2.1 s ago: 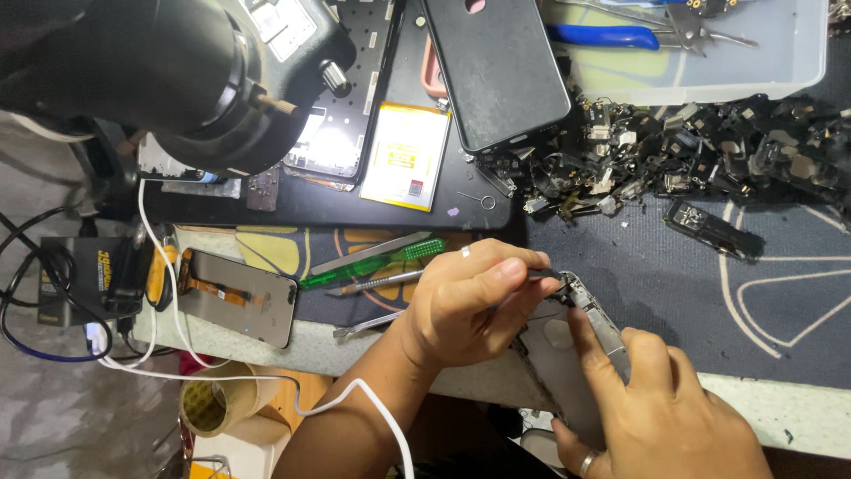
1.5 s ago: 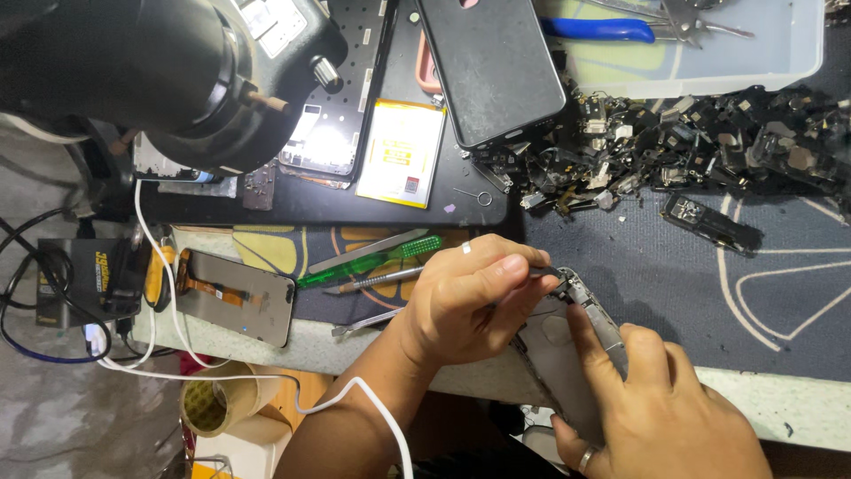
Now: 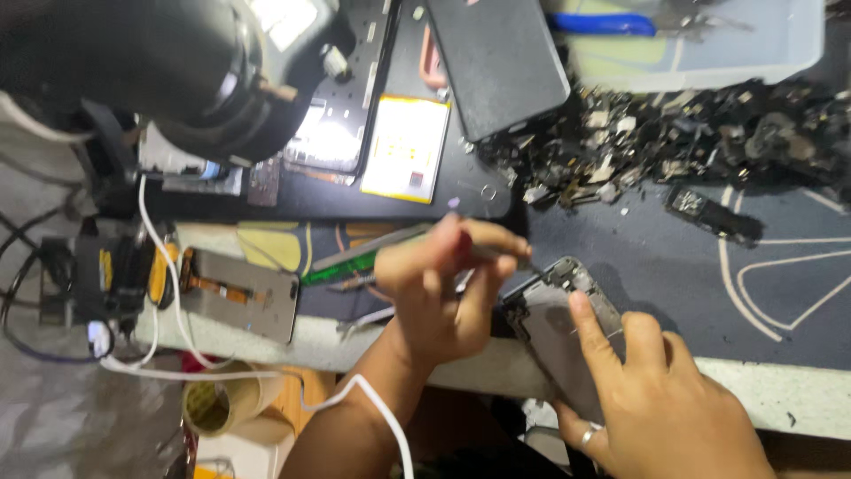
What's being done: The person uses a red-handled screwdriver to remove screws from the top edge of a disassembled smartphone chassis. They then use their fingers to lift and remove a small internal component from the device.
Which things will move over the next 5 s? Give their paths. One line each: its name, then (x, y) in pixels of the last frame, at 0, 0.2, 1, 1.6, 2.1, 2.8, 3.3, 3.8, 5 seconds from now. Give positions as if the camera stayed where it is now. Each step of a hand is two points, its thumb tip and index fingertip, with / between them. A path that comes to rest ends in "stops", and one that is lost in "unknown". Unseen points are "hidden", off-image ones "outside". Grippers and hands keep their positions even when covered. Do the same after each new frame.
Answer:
red-handled screwdriver: (489, 253) (533, 270) (544, 272) hidden hidden (550, 279) (542, 262) (527, 262) hidden
left hand: (505, 249)/(458, 210) (533, 276)/(514, 250) (531, 271)/(532, 256) (551, 283)/(591, 257) (547, 270)/(561, 240) (551, 276)/(551, 255) (557, 276)/(526, 237) (543, 271)/(511, 242) (548, 275)/(547, 253)

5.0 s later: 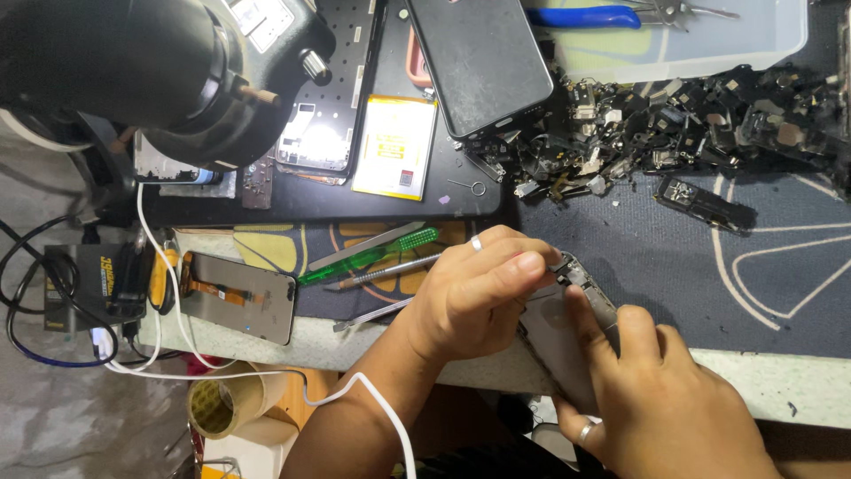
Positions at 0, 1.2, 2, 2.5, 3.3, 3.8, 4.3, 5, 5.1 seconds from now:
red-handled screwdriver: hidden hidden (567, 282) (548, 309) (544, 274) (546, 274) (532, 282) (527, 277) (527, 277)
left hand: (544, 271)/(537, 249) (566, 275)/(552, 246) (577, 287)/(570, 281) (562, 317)/(556, 317) (556, 272)/(546, 275) (554, 278)/(538, 270) (548, 282)/(507, 272) (545, 283)/(503, 269) (545, 279)/(505, 260)
right hand: (565, 422)/(577, 294) (566, 418)/(577, 294) (567, 418)/(586, 272) (562, 412)/(580, 276) (566, 409)/(578, 266) (559, 406)/(590, 268) (560, 406)/(574, 276) (563, 405)/(577, 265) (562, 407)/(583, 264)

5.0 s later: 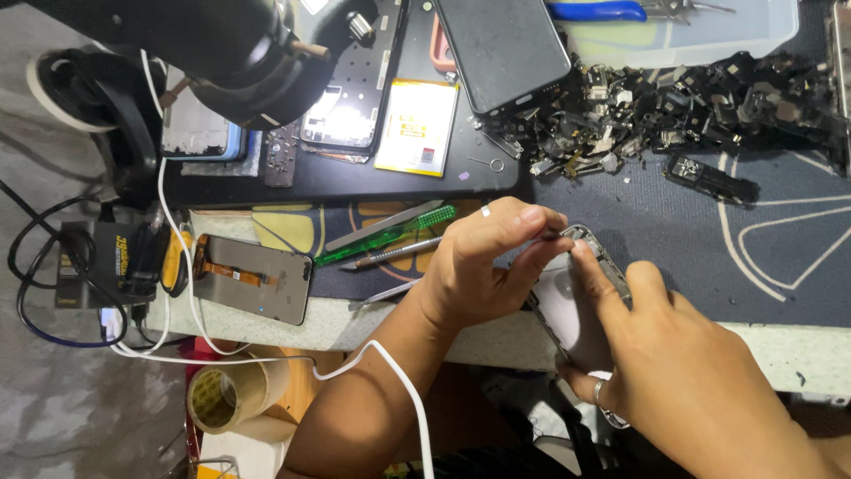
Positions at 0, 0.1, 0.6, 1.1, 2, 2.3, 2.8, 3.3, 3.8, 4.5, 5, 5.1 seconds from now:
red-handled screwdriver: (549, 234) (548, 236) (543, 227) (545, 226) (557, 223) (561, 221) (545, 224) (489, 220) (490, 227) (486, 213) (488, 210) (477, 215)
left hand: (561, 248)/(533, 215) (561, 246)/(534, 209) (559, 240)/(526, 199) (563, 241)/(530, 202) (580, 237)/(588, 192) (570, 231)/(570, 188) (554, 235)/(539, 197) (520, 232)/(464, 199) (516, 238)/(459, 213) (507, 225)/(452, 194) (510, 223)/(448, 195) (503, 221)/(441, 202)
right hand: (576, 383)/(584, 248) (574, 384)/(588, 247) (574, 387)/(578, 261) (575, 381)/(581, 249) (583, 368)/(592, 260) (574, 366)/(583, 254) (576, 381)/(587, 251) (567, 374)/(584, 250) stops

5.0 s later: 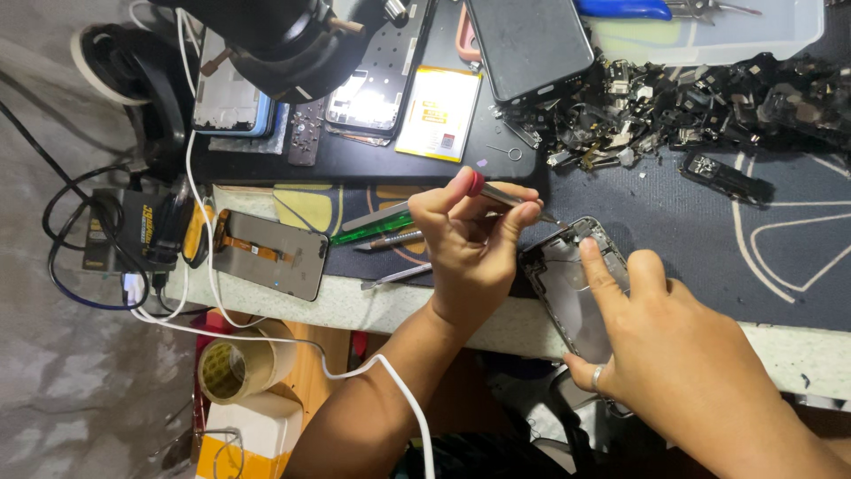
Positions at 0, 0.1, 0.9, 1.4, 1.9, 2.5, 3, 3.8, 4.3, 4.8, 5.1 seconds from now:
red-handled screwdriver: (505, 198) (495, 202) (516, 229) (512, 220) (514, 219) (512, 216) (525, 223) (548, 217) (563, 214) (541, 214) (531, 201)
silver smartphone chassis: (585, 310) (585, 312) (596, 313) (590, 308) (595, 309) (605, 310) (607, 310) (614, 315) (618, 319) (618, 311) (623, 300)
left hand: (525, 213)/(468, 179) (519, 210)/(461, 186) (537, 228)/(495, 207) (534, 219)/(494, 199) (532, 218)/(492, 196) (536, 221)/(491, 195) (546, 231)/(497, 205) (568, 229)/(563, 206) (574, 226)/(563, 187) (559, 227)/(522, 200) (573, 253)/(569, 235)
right hand: (576, 368)/(591, 247) (574, 368)/(593, 247) (569, 246)/(574, 228) (568, 240)/(570, 229) (580, 247)/(577, 228) (584, 243)/(587, 220) (588, 233)/(593, 214) (591, 233)/(592, 219) (597, 239)/(591, 222) (602, 245)/(593, 221) (606, 246)/(595, 220)

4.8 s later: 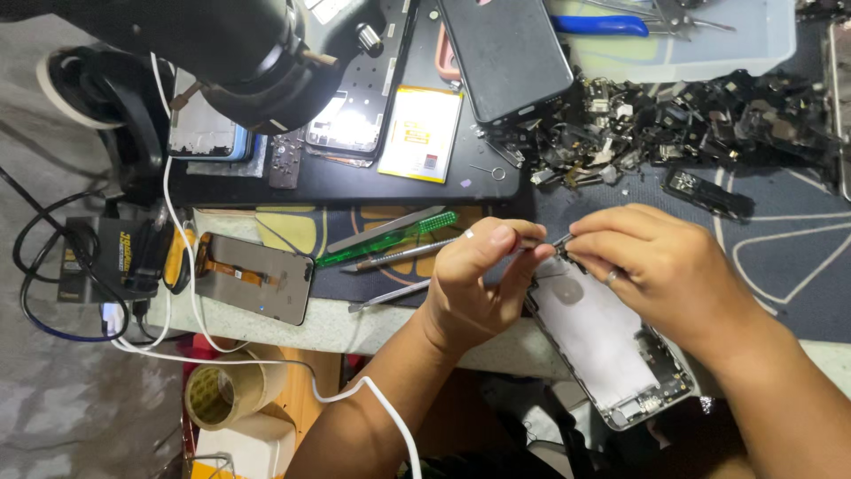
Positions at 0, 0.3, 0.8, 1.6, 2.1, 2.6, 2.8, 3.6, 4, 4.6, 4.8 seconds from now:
red-handled screwdriver: (527, 243) (516, 228) (501, 205) (510, 214) (520, 225) (515, 223) (521, 228) (508, 231) (514, 230) (496, 232) (474, 229)
left hand: (545, 252)/(507, 234) (560, 279)/(555, 269) (526, 223)/(471, 185) (540, 232)/(489, 187) (536, 234)/(490, 205) (537, 235)/(481, 205) (540, 240)/(492, 213) (532, 243)/(479, 213) (538, 243)/(483, 211) (522, 235)/(462, 213) (511, 231)/(441, 211)
right hand: (588, 265)/(579, 242) (592, 266)/(581, 241) (581, 261)/(585, 244) (579, 263)/(581, 242) (574, 262)/(581, 241) (582, 259)/(583, 244) (578, 262)/(580, 250) (577, 260)/(584, 248) (577, 262)/(581, 250) (565, 255)/(576, 247) (567, 255)/(575, 247)

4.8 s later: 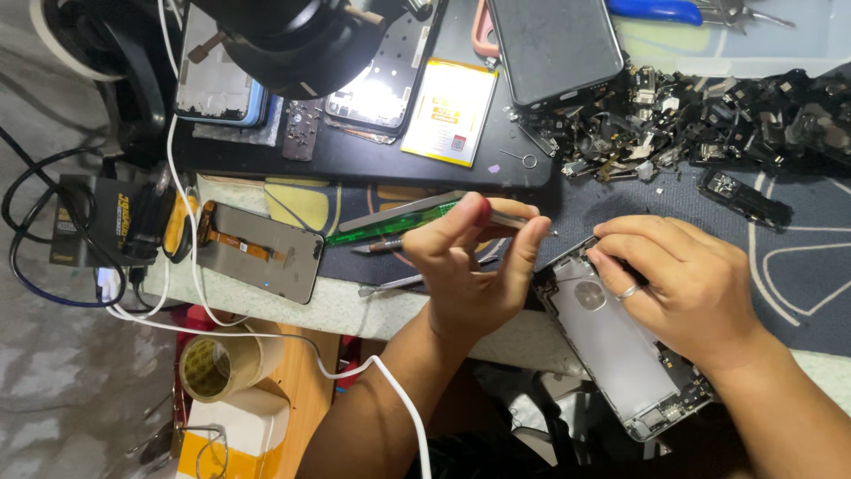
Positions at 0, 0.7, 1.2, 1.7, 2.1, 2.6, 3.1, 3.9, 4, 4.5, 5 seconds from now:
red-handled screwdriver: (507, 220) (463, 206) (487, 216) (490, 248) (526, 272) (540, 274) (553, 272) (547, 280) (547, 281) (550, 272) (544, 268)
silver smartphone chassis: (622, 339) (614, 332) (597, 333) (595, 344) stops
left hand: (543, 224)/(475, 199) (498, 209)/(423, 190) (511, 221)/(449, 200) (516, 246)/(464, 221) (545, 267)/(512, 257) (549, 274)/(528, 261) (551, 276)/(541, 267) (563, 267)/(554, 256) (570, 287)/(549, 255) (549, 268)/(546, 246) (541, 264)/(536, 252)
right hand: (595, 250)/(606, 243) (617, 347)/(613, 274) (539, 377)/(549, 270) (533, 379)/(568, 268) (533, 376)/(570, 269) (529, 375)/(572, 266) (532, 373)/(574, 268) (533, 373)/(573, 269) (533, 372)/(572, 267) (532, 372)/(568, 265) (538, 365)/(569, 268)

